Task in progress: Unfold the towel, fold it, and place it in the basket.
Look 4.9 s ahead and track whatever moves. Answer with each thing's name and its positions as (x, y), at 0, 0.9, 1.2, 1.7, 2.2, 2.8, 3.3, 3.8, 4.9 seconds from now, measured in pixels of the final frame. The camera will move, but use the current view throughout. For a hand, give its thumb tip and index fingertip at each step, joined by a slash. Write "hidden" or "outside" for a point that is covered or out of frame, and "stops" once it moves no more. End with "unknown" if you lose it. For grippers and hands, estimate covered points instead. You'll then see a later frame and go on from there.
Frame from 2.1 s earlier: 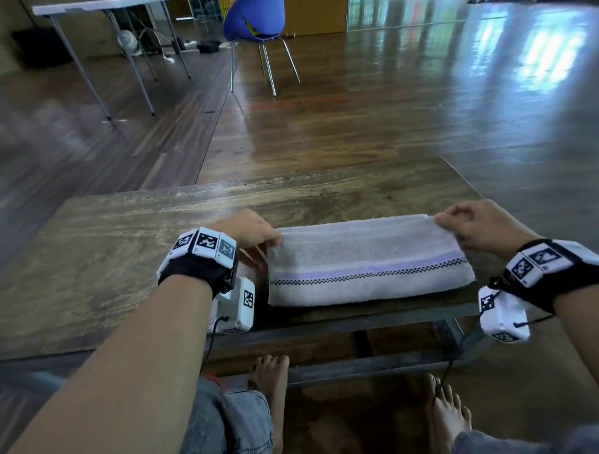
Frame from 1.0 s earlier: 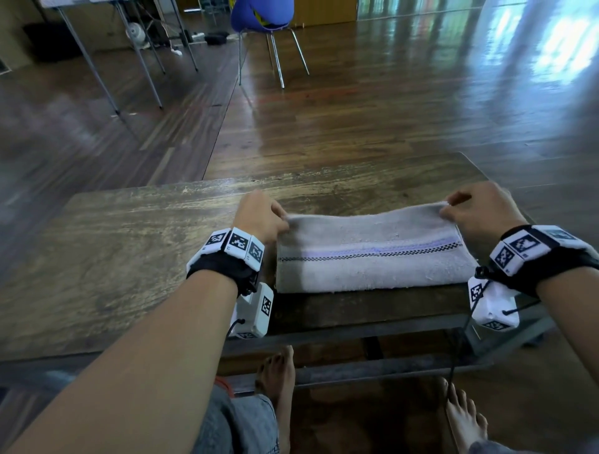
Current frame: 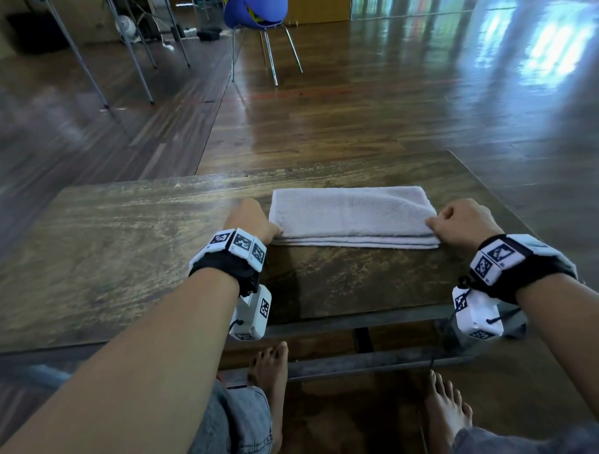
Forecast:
white towel with checkered stripe: (354, 216) (360, 238) (357, 239) (357, 239) (358, 240) (351, 241) (373, 245) (374, 244) (390, 256)
left hand: (282, 232)/(261, 230) (317, 236)/(303, 245) (358, 257)/(352, 225) (355, 262)/(345, 220) (346, 263)/(323, 215) (320, 241)/(301, 229) (332, 261)/(337, 264) (302, 270)/(340, 264) (366, 236)/(342, 240)
right hand: (429, 221)/(440, 235) (388, 235)/(412, 251) (359, 257)/(353, 230) (360, 261)/(358, 224) (383, 255)/(393, 215) (363, 254)/(360, 245) (404, 285)/(380, 238) (396, 308)/(381, 270) (433, 240)/(437, 243)

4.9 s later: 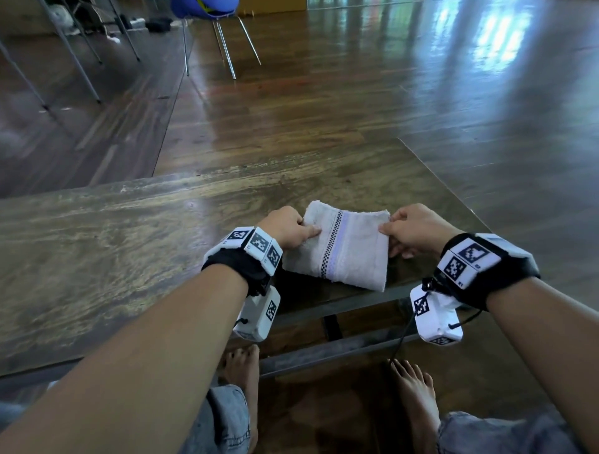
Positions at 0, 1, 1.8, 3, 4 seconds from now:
white towel with checkered stripe: (343, 245) (341, 242) (335, 235) (335, 230) (333, 243)
left hand: (319, 227)/(294, 234) (312, 225)/(300, 230) (325, 227)/(315, 224) (344, 225)/(349, 221) (328, 236)/(327, 210)
right hand: (381, 226)/(385, 229) (386, 223)/(385, 234) (384, 223)/(381, 234) (370, 244)/(380, 253) (333, 237)/(342, 209)

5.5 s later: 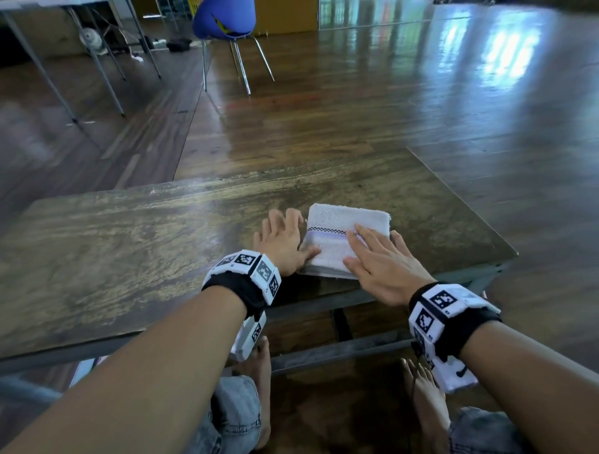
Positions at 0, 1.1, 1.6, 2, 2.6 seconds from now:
white towel with checkered stripe: (343, 240) (343, 242) (344, 208) (112, 218) outside
left hand: (318, 245)/(300, 226) (327, 219)/(314, 227) (344, 176)/(329, 173) outside/(6, 186) outside
right hand: (347, 255)/(350, 230) (348, 246)/(359, 218) (368, 197)/(358, 218) (121, 138)/(158, 156) outside

